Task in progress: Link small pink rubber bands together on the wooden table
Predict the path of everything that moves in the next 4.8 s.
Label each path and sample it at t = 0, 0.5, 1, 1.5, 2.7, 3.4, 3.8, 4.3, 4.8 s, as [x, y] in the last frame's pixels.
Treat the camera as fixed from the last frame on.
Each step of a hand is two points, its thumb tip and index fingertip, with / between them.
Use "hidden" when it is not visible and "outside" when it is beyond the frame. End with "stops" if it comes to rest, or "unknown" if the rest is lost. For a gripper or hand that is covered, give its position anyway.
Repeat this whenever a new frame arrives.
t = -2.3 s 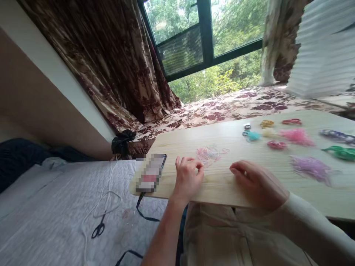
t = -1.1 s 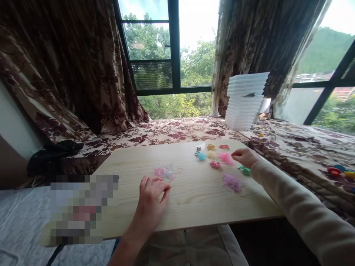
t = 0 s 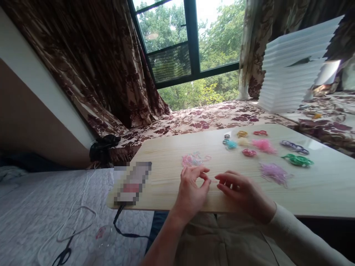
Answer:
small pale rubber band: [212, 181] [251, 165] [279, 144] hidden hidden hidden hidden hidden hidden
small purple rubber band: hidden hidden hidden hidden [196, 179] [197, 178] [199, 178] [202, 175] [276, 168]
left hand: [206, 178]/[210, 170] [194, 173]/[199, 168] [183, 171]/[187, 171] [182, 173]/[186, 172] [186, 178]/[193, 177] [189, 179]/[194, 180] [183, 176]/[190, 173] [185, 176]/[190, 174] [186, 176]/[191, 177]
right hand: [219, 182]/[213, 180] [253, 164]/[251, 166] [277, 144]/[280, 145] [221, 170]/[217, 172] [210, 174]/[199, 177] [203, 175]/[198, 177] [201, 175]/[200, 180] [204, 172]/[205, 179] [276, 165]/[280, 172]

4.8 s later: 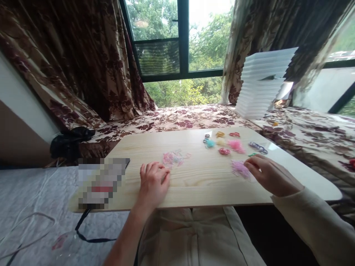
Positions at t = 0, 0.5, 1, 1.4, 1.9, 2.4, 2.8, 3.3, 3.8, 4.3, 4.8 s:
small yellow rubber band: hidden hidden hidden hidden hidden hidden hidden [172, 167] [175, 169] [176, 167] [180, 165]
left hand: [166, 173]/[170, 173] [165, 172]/[168, 172] [162, 170]/[166, 170] [166, 168]/[168, 167] [166, 166]/[168, 169] [168, 166]/[170, 170] [168, 165]/[171, 169] [169, 165]/[171, 169] [171, 165]/[173, 169] [170, 166]/[173, 169] [170, 166]/[174, 164]
right hand: [244, 162]/[246, 168] [250, 160]/[247, 164] [193, 170]/[191, 173] [191, 170]/[190, 174] [191, 170]/[190, 174] [192, 170]/[190, 174] [191, 170]/[190, 174] [188, 168]/[184, 167] [176, 168]/[175, 169] [180, 167]/[176, 164] [181, 163]/[179, 168]

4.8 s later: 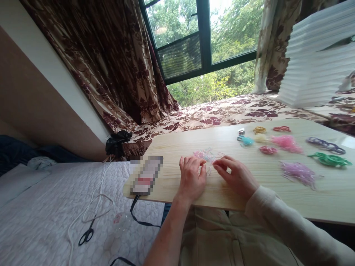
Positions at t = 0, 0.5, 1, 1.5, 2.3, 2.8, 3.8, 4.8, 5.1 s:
small yellow rubber band: [212, 165] [285, 148] [259, 131] hidden hidden hidden hidden hidden hidden
small purple rubber band: hidden hidden hidden hidden hidden hidden [207, 168] [214, 170] [220, 170]
left hand: [202, 165]/[206, 164] [201, 166]/[204, 166] [200, 165]/[203, 167] [200, 166]/[203, 168] [205, 171]/[207, 173] [204, 169]/[206, 172] [205, 168]/[207, 172] [210, 170]/[214, 173] [210, 171]/[213, 176]
right hand: [214, 163]/[212, 168] [282, 146]/[282, 149] [256, 131]/[257, 128] [255, 147]/[254, 149] [224, 171]/[221, 175] stops

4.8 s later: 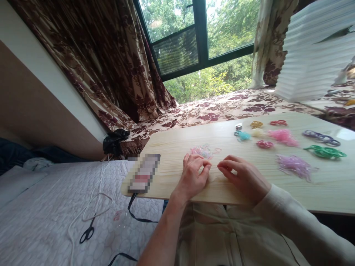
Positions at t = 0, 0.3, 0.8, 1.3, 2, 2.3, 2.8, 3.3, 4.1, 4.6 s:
small purple rubber band: [212, 166] [217, 165] [297, 162] [303, 159] hidden hidden hidden hidden hidden hidden
small yellow rubber band: hidden hidden hidden hidden [212, 175] [213, 178] [214, 175] [216, 173] [261, 123] [257, 124]
left hand: [208, 165]/[212, 168] [208, 167]/[211, 171] [206, 167]/[209, 170] [204, 164]/[207, 169] [203, 170]/[207, 172] [207, 177]/[209, 180] [207, 176]/[209, 180] [210, 174]/[212, 177] [203, 167]/[207, 170] [203, 167]/[207, 169]
right hand: [219, 166]/[217, 170] [220, 165]/[218, 170] [300, 161]/[296, 163] [311, 159]/[303, 159] [219, 174]/[216, 178] [219, 172]/[217, 178] [220, 173]/[216, 175] [219, 172]/[217, 177] [257, 122]/[259, 119] [254, 125]/[255, 121]

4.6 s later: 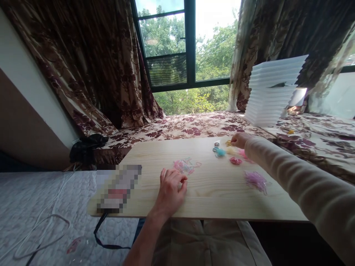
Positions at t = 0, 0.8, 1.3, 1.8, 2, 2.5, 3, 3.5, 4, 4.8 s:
small translucent rubber band: hidden hidden hidden hidden hidden [177, 183] [179, 182] [194, 182] [196, 181] [262, 158]
left hand: [183, 181]/[187, 183] [173, 177]/[177, 175] [172, 177]/[176, 179] [173, 181]/[176, 183] [174, 180]/[176, 184] [173, 180]/[175, 186] [175, 180]/[177, 183] [191, 181]/[193, 181] [191, 181]/[195, 181] [179, 178]/[183, 178]
right hand: [228, 143]/[229, 140] [202, 177]/[199, 182] [201, 179]/[197, 181] [201, 179]/[197, 181] [200, 178]/[197, 182] [200, 179]/[197, 182] [201, 179]/[198, 182] [198, 181]/[193, 179] [198, 180]/[196, 184] [261, 158]/[261, 161]

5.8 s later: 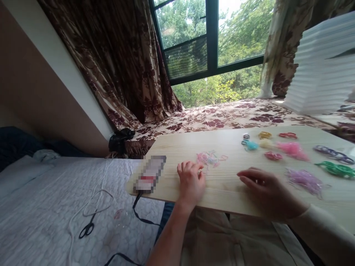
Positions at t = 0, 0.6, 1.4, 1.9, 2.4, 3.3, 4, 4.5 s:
small pale yellow rubber band: hidden hidden hidden hidden [211, 169] [223, 173] [232, 174] hidden
left hand: [199, 172]/[204, 169] [204, 170]/[210, 169] [203, 167]/[207, 166] [205, 168]/[210, 168] [208, 168]/[210, 172] [219, 171]/[222, 175] [227, 173]/[231, 177] [209, 167]/[213, 170]

